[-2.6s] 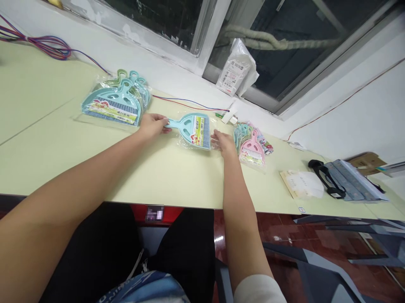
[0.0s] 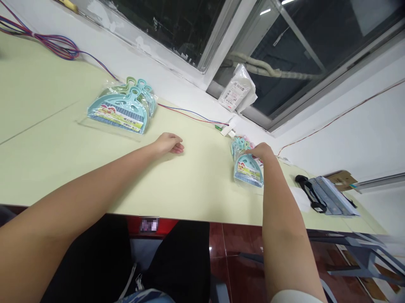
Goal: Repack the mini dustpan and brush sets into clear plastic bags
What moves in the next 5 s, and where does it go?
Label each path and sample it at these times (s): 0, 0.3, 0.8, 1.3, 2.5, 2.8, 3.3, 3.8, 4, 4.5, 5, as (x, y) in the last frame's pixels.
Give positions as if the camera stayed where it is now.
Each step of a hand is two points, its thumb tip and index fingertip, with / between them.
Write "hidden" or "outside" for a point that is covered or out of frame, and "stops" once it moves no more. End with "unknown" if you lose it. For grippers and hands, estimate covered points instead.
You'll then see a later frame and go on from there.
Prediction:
bagged blue dustpan and brush set: (248, 168) (223, 150) (222, 147) (221, 145) stops
light blue mini dustpan: (120, 110) (120, 110) (120, 110) (120, 110) (120, 110) (120, 110) (128, 113) (160, 131) (177, 148) (188, 143) (188, 140)
light blue mini brush: (121, 111) (121, 111) (121, 111) (121, 111) (121, 111) (121, 111) (129, 114) (161, 131) (177, 148) (189, 143) (189, 140)
clear plastic bag with colorful label: (118, 116) (118, 116) (118, 116) (118, 116) (118, 116) (118, 116) (128, 120) (157, 135) (172, 150) (185, 143) (185, 139)
left hand: (184, 142)/(183, 142) (184, 143)/(182, 143) (185, 143)/(183, 144) (185, 143)/(183, 145) (182, 143)/(182, 146) (162, 119)/(161, 112) (108, 106)/(95, 100) (145, 114)/(147, 112) (169, 129)/(169, 129) (173, 126)/(169, 135) (180, 135)/(174, 138)
right hand: (246, 153)/(251, 155) (222, 134)/(227, 133) (219, 133)/(225, 135) (224, 128)/(226, 131) (182, 150)/(180, 151) (181, 151)/(179, 150) (182, 151)/(178, 151) (191, 142)/(189, 142) (201, 138)/(200, 139) (208, 143)/(209, 145) (210, 142)/(210, 144)

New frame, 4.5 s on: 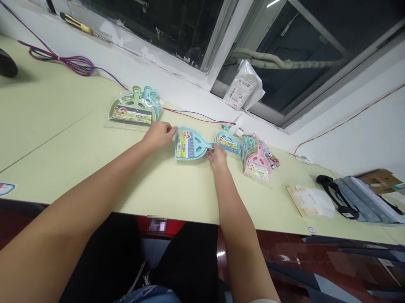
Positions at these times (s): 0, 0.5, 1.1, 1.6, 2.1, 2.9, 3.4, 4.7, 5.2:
light blue mini dustpan: (192, 144) (192, 140) (187, 138) (186, 137) (187, 138) (187, 140) (178, 134) (201, 137) (204, 135)
light blue mini brush: (193, 144) (193, 140) (188, 137) (186, 136) (188, 137) (188, 139) (179, 133) (200, 134) (203, 132)
clear plastic bag with colorful label: (189, 144) (188, 140) (184, 138) (182, 137) (184, 139) (186, 141) (189, 139) (178, 137) (180, 142)
left hand: (177, 128)/(173, 137) (184, 136)/(178, 140) (178, 133)/(174, 136) (176, 133)/(170, 135) (177, 134)/(172, 136) (181, 134)/(175, 137) (171, 129)/(168, 130) (173, 135)/(168, 126) (173, 135)/(168, 132)
right hand: (214, 143)/(214, 145) (216, 142)/(215, 144) (201, 141)/(201, 145) (202, 145)/(203, 144) (204, 146)/(205, 146) (222, 136)/(213, 141) (224, 143)/(224, 146) (220, 136)/(223, 141) (223, 138)/(223, 142)

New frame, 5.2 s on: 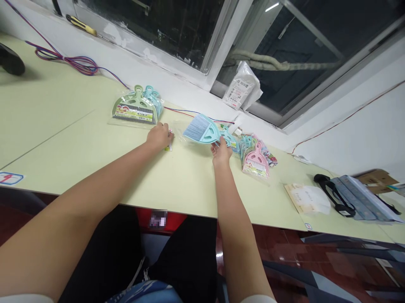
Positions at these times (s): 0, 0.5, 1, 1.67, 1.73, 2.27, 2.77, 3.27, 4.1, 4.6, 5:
light blue mini dustpan: (203, 132) (187, 132) (189, 137) (209, 127) (207, 123) (184, 104) (166, 98) (160, 97) hidden hidden (163, 100)
light blue mini brush: (202, 130) (187, 130) (190, 134) (212, 127) (212, 126) (219, 120) (203, 127) (197, 143) (193, 167) (196, 170) (200, 168)
left hand: (173, 133)/(169, 130) (184, 128)/(181, 128) unknown
right hand: (221, 136)/(222, 139) (207, 136)/(211, 135) (195, 146)/(198, 144) (203, 138)/(202, 140) (202, 138)/(201, 139) (208, 130)/(207, 134) (210, 134)/(209, 142) (208, 136)/(211, 141) (199, 150)/(203, 156) (201, 159)/(208, 156) (201, 158)/(205, 152)

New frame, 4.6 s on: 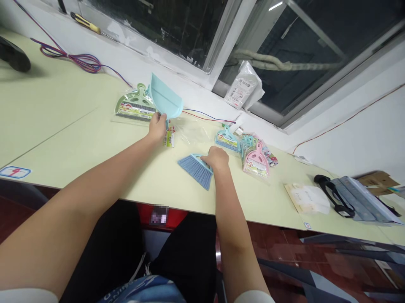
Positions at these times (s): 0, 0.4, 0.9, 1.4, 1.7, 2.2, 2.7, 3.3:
light blue mini dustpan: hidden (166, 98) (170, 99) (192, 120) (201, 127) (205, 133) (206, 132) (155, 94)
light blue mini brush: (197, 168) (201, 167) (204, 159) (218, 136) (214, 135) (208, 134) (208, 132) (155, 93)
right hand: (203, 158)/(209, 155) (202, 157)/(206, 151) (207, 144)/(209, 138) (204, 143)/(199, 131) (203, 144)/(196, 133) (201, 146)/(197, 131) (201, 144)/(196, 133) (166, 155)/(165, 147)

